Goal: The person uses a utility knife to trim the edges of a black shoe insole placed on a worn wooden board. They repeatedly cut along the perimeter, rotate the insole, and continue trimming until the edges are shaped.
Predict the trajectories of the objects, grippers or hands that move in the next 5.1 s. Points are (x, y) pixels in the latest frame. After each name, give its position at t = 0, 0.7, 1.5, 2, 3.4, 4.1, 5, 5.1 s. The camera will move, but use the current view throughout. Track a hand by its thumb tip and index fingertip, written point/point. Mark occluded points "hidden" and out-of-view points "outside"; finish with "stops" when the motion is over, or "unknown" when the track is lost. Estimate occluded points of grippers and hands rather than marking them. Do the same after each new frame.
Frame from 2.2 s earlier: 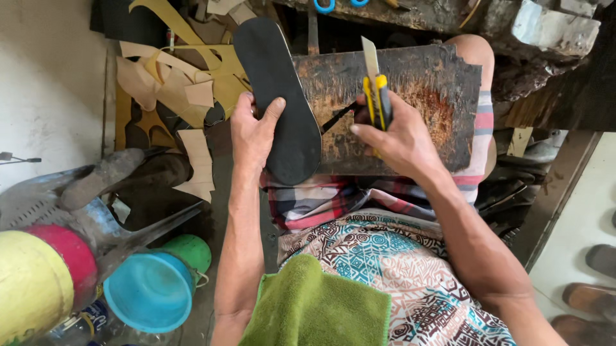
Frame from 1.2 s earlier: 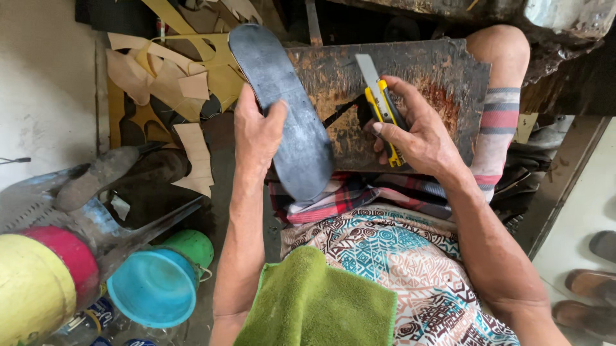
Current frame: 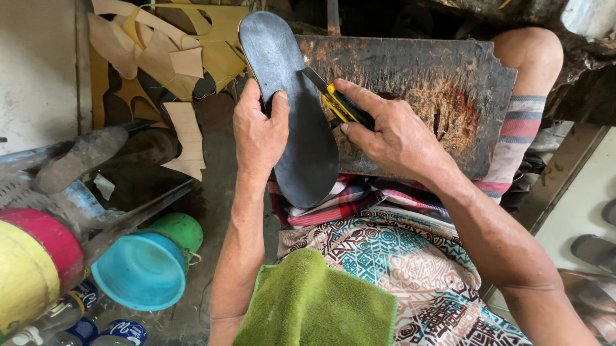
yellow and black utility knife: (344, 106) (342, 106) (339, 106) (337, 112) (342, 129) (349, 139) (338, 108) (337, 108)
right hand: (353, 130)/(342, 83) (354, 125)/(341, 81) (349, 122)/(334, 80) (346, 128)/(333, 86) (352, 149)/(335, 103) (355, 160)/(342, 114) (348, 130)/(334, 82) (348, 129)/(332, 83)

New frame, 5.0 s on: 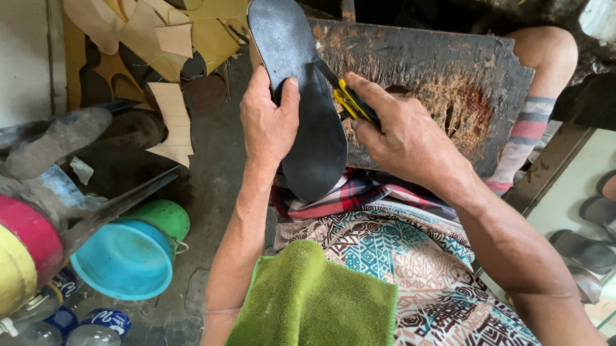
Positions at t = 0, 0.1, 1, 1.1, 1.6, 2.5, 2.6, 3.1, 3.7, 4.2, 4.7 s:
yellow and black utility knife: (351, 100) (351, 100) (355, 115) (356, 117) (363, 132) (353, 96) (352, 97) (354, 105) (357, 113) (366, 129) (358, 97)
right hand: (362, 124)/(348, 72) (362, 123)/(347, 72) (363, 139)/(352, 90) (363, 140)/(352, 93) (370, 156)/(360, 105) (360, 120)/(348, 67) (362, 120)/(348, 67) (360, 128)/(349, 76) (367, 137)/(354, 89) (375, 151)/(360, 102) (366, 120)/(354, 69)

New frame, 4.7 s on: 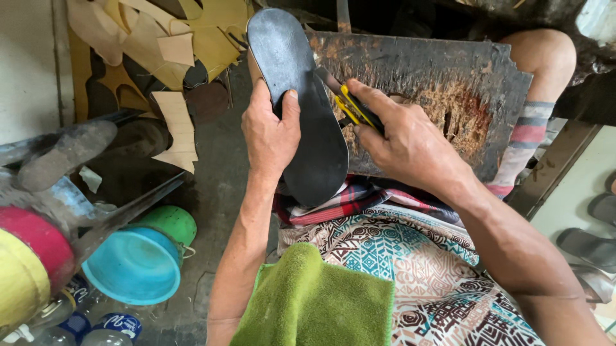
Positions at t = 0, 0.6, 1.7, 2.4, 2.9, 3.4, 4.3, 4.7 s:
black shoe insole: (300, 106) (300, 106) (300, 107) (314, 90) (332, 96) (330, 95) (337, 96) (339, 93)
yellow and black utility knife: (355, 107) (353, 107) (356, 121) (384, 128) (402, 135) (396, 132) (389, 133) (405, 133)
left hand: (289, 92)/(277, 100) (291, 91)/(276, 102) (291, 90)/(275, 104) (310, 84)/(295, 44) (325, 91)/(323, 86) (326, 88)/(323, 84) (332, 86)/(331, 83) (339, 80)/(336, 79)
right hand: (364, 130)/(351, 79) (363, 129)/(348, 80) (366, 141)/(349, 95) (393, 149)/(377, 105) (413, 151)/(395, 112) (406, 149)/(385, 110) (394, 150)/(380, 111) (414, 149)/(389, 113)

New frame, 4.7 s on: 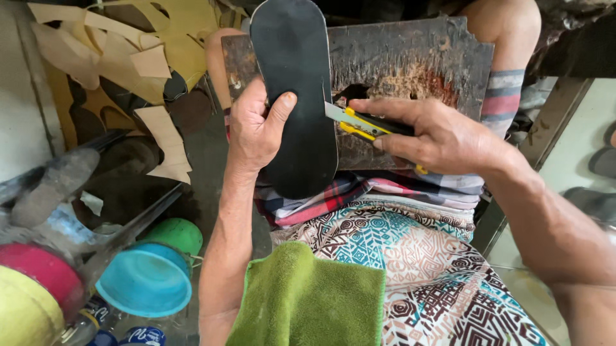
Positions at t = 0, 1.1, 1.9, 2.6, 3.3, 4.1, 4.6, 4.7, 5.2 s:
black shoe insole: (295, 96) (324, 153) (337, 161) (342, 165) stops
yellow and black utility knife: (370, 127) (425, 151) (430, 160) (434, 152) (416, 140) (407, 146) (409, 137) stops
left hand: (293, 84)/(291, 82) (312, 122)/(322, 100) (328, 129)/(309, 154) (337, 134)/(348, 129) (333, 130)/(330, 143) (330, 127)/(321, 147) (334, 125)/(333, 135) stops
right hand: (379, 142)/(352, 108) (446, 173)/(415, 157) (465, 188)/(415, 168) (458, 174)/(420, 160) (441, 165)/(401, 149) (410, 168)/(397, 147) (416, 158)/(399, 139) stops

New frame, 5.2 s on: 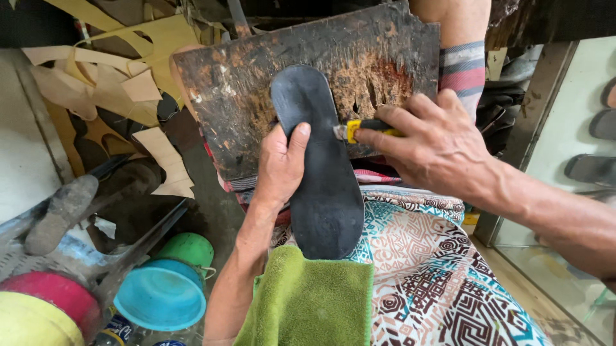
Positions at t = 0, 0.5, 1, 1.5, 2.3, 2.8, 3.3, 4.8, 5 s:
black shoe insole: (318, 161) (317, 159) (315, 159) (317, 159) (315, 161) (320, 162) (319, 161) (311, 132) (313, 131)
yellow and black utility knife: (370, 130) (377, 130) (364, 124) (379, 132) (360, 123) (385, 136) (381, 130) (399, 160) (402, 162)
left hand: (305, 126)/(307, 136) (303, 125)/(310, 128) (299, 125)/(305, 130) (299, 126)/(300, 142) (299, 127)/(301, 140) (305, 128)/(306, 138) (304, 128)/(310, 131) (289, 109)/(298, 88) (293, 111)/(304, 120)
right hand: (383, 148)/(360, 131) (382, 146)/(368, 130) (366, 142)/(353, 124) (383, 151)/(369, 129) (365, 140)/(349, 120) (397, 154)/(376, 135) (382, 152)/(370, 126) (417, 169)/(397, 132) (420, 173)/(401, 136)

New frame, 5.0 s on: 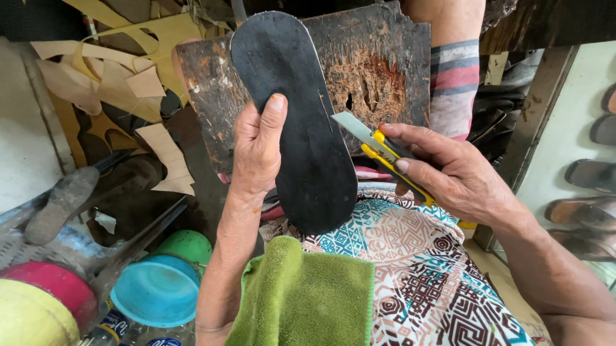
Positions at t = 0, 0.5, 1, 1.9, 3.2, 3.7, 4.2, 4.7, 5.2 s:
black shoe insole: (297, 122) (291, 122) (313, 129) (320, 128) (218, 98) stops
yellow and black utility knife: (385, 155) (387, 139) (360, 92) (374, 84) (305, 121) (297, 118) (296, 118) (298, 118) (301, 123)
left hand: (278, 101)/(289, 111) (269, 97)/(258, 123) (298, 111)/(295, 132) (310, 128)/(329, 129) (202, 78)/(206, 70) (201, 77)/(199, 62) (207, 75)/(207, 77) (205, 77)/(206, 75) (206, 78)/(210, 82)
right hand: (402, 165)/(384, 129) (397, 159)/(388, 111) (355, 123)/(358, 55) (357, 122)/(384, 49) (316, 141)/(299, 102) (310, 137)/(289, 98) (307, 137)/(289, 96) (312, 137)/(289, 95) (316, 140)/(293, 102)

